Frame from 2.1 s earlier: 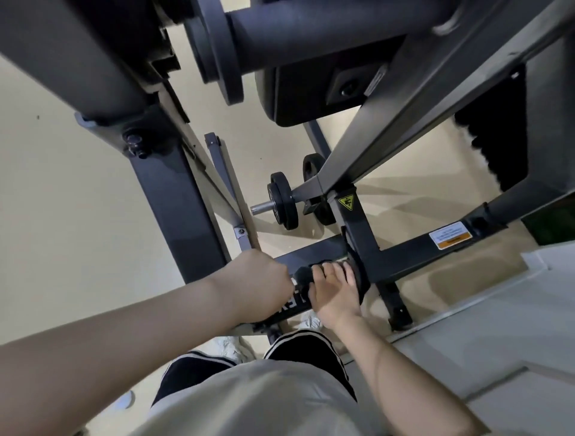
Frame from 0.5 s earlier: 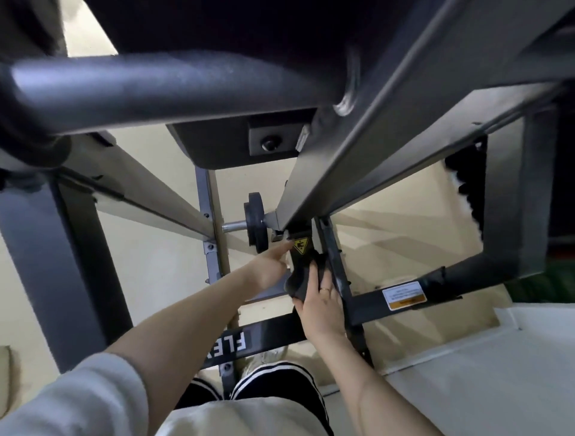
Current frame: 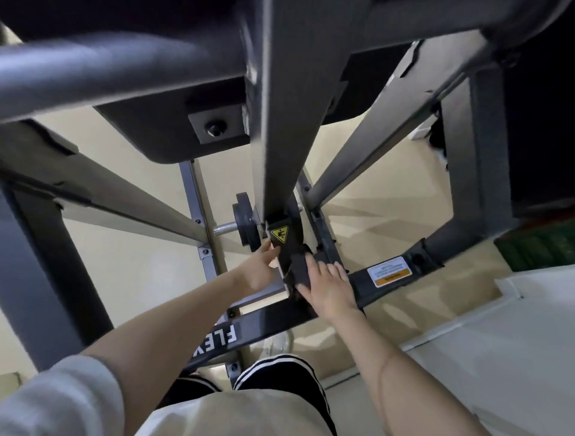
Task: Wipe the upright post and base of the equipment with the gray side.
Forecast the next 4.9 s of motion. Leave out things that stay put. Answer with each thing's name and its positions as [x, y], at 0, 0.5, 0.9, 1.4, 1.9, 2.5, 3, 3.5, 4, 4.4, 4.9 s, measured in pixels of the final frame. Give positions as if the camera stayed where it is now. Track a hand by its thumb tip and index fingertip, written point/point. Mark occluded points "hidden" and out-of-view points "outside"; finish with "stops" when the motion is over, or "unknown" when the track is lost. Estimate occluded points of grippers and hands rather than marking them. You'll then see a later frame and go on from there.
gray and yellow cleaning cloth: [305, 268] [332, 277] [379, 266] [309, 279] [282, 196] [284, 187] [297, 121] [289, 162] [276, 198] [277, 198] [280, 155]
left hand: [269, 272]/[280, 242] [294, 290]/[302, 256] [290, 291]/[299, 243] [259, 262]/[285, 240] [247, 220]/[258, 167] [233, 229]/[259, 167] [226, 227]/[255, 151] [220, 233]/[237, 176] [211, 235]/[222, 185] [210, 226]/[225, 171] [231, 246]/[265, 159]
right hand: [298, 277]/[309, 248] [323, 285]/[324, 269] [342, 270]/[349, 279] [313, 271]/[316, 266] [266, 213]/[286, 179] [275, 189]/[309, 156] [270, 128]/[354, 88] [263, 165]/[325, 143] [244, 194]/[294, 178] [247, 198]/[291, 185] [228, 140]/[329, 88]

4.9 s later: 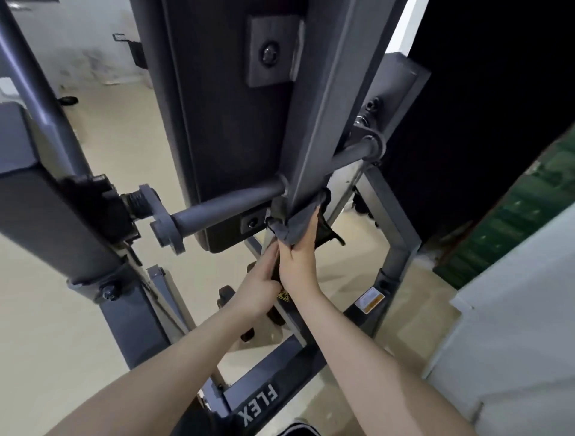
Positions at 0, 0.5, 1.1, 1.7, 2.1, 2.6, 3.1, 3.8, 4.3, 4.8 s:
gray and yellow cleaning cloth: [299, 225] [319, 165] [363, 52] outside outside [273, 125] [269, 241] [318, 261] [320, 170] [322, 102]
left hand: [278, 288]/[290, 230] [290, 223]/[312, 196] [323, 94]/[313, 25] [321, 40]/outside [243, 34]/[289, 2] [208, 73]/[246, 23] [287, 205]/[282, 179] [311, 207]/[334, 219] [276, 155]/[301, 141] [280, 181]/[298, 132]
right hand: [272, 224]/[314, 192] [301, 169]/[351, 124] [321, 67]/outside [342, 12]/outside outside [277, 115]/[254, 74] [296, 198]/[285, 181] [301, 241]/[311, 223] [333, 197]/[324, 141] [310, 124]/[307, 81]

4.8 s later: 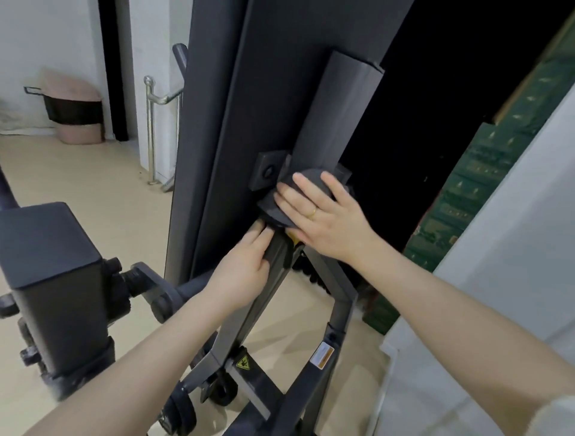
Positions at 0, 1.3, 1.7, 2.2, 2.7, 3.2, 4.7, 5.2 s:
gray and yellow cleaning cloth: [296, 198] [275, 243] [274, 256] [316, 244] [306, 225] [295, 236] [299, 235] [255, 275]
left hand: [263, 253]/[276, 215] [231, 261]/[241, 231] [231, 290]/[243, 259] [279, 275]/[300, 245] [282, 255]/[297, 221] [283, 253]/[298, 221] [272, 254]/[301, 224] [166, 300]/[180, 277]
right hand: [288, 212]/[286, 183] [279, 253]/[269, 227] [257, 275]/[261, 244] [315, 249]/[324, 230] [301, 229]/[303, 217] [286, 256]/[292, 222] [294, 249]/[294, 227] [259, 277]/[259, 253]

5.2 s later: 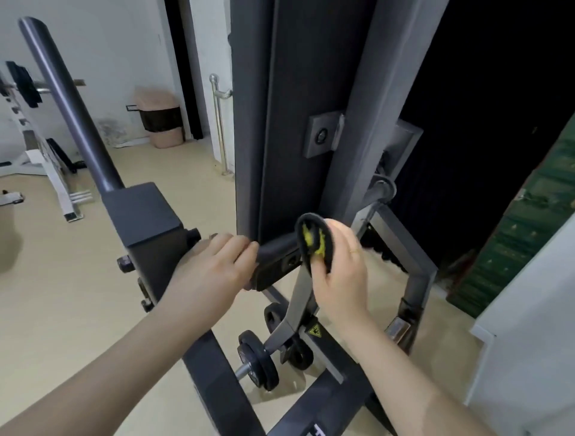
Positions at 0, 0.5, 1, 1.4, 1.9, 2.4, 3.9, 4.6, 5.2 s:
gray and yellow cleaning cloth: [314, 243] [269, 251] [281, 254] [280, 254] [313, 282] [320, 282] [320, 303] [242, 262] [235, 250]
left hand: [237, 266]/[247, 246] [239, 287]/[236, 269] [240, 289]/[236, 267] [247, 287]/[241, 258] [276, 303]/[295, 280] [307, 276]/[322, 250] [310, 275]/[316, 268] [185, 288]/[191, 250] [215, 305]/[226, 257]
right hand: [319, 245]/[317, 222] [266, 276]/[258, 232] [296, 267]/[280, 227] [305, 263]/[289, 226] [321, 289]/[307, 276] [326, 271]/[313, 268] [331, 304]/[337, 265] [221, 282]/[228, 246] [233, 270]/[229, 252]

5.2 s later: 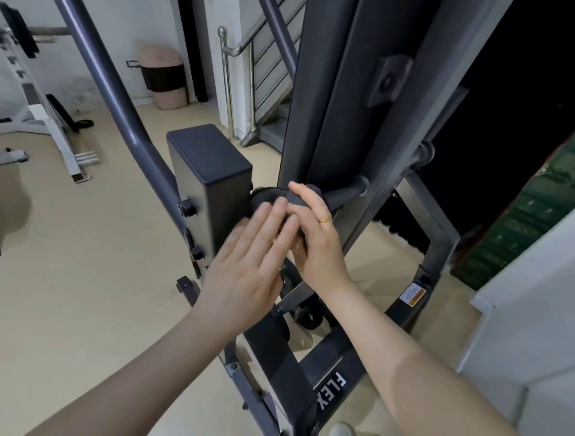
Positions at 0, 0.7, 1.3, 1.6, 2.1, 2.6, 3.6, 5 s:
gray and yellow cleaning cloth: [286, 202] [339, 188] [343, 243] [346, 255] [350, 272] [353, 259] [294, 304] [326, 360]
left hand: [270, 254]/[286, 206] [291, 256]/[306, 219] [305, 290]/[320, 257] [299, 298]/[306, 269] [344, 248]/[353, 210] [345, 252]/[352, 210] [293, 289]/[300, 273] [324, 358]/[305, 347]
right hand: [284, 222]/[279, 205] [353, 202]/[338, 182] [344, 266]/[332, 259] unknown

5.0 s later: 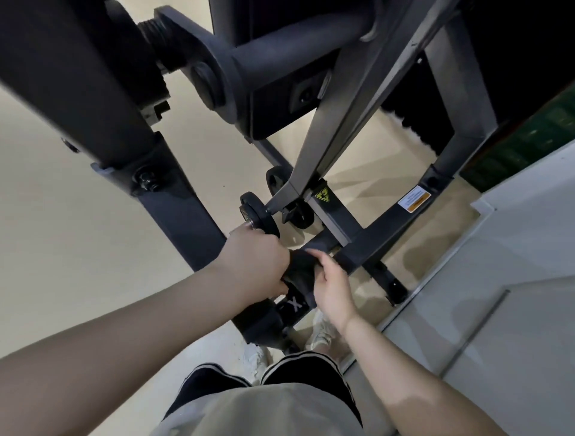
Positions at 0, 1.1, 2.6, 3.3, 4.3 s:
gray and yellow cleaning cloth: [300, 272] [408, 208] [442, 89] [435, 85] [361, 206]
left hand: [293, 275]/[272, 262] [332, 238]/[348, 209] [352, 125]/[339, 126] [357, 150]/[351, 144] [311, 223]/[330, 203]
right hand: [317, 273]/[301, 255] [417, 233]/[397, 209] [457, 117]/[450, 113] [434, 109]/[427, 110] [351, 199]/[345, 198]

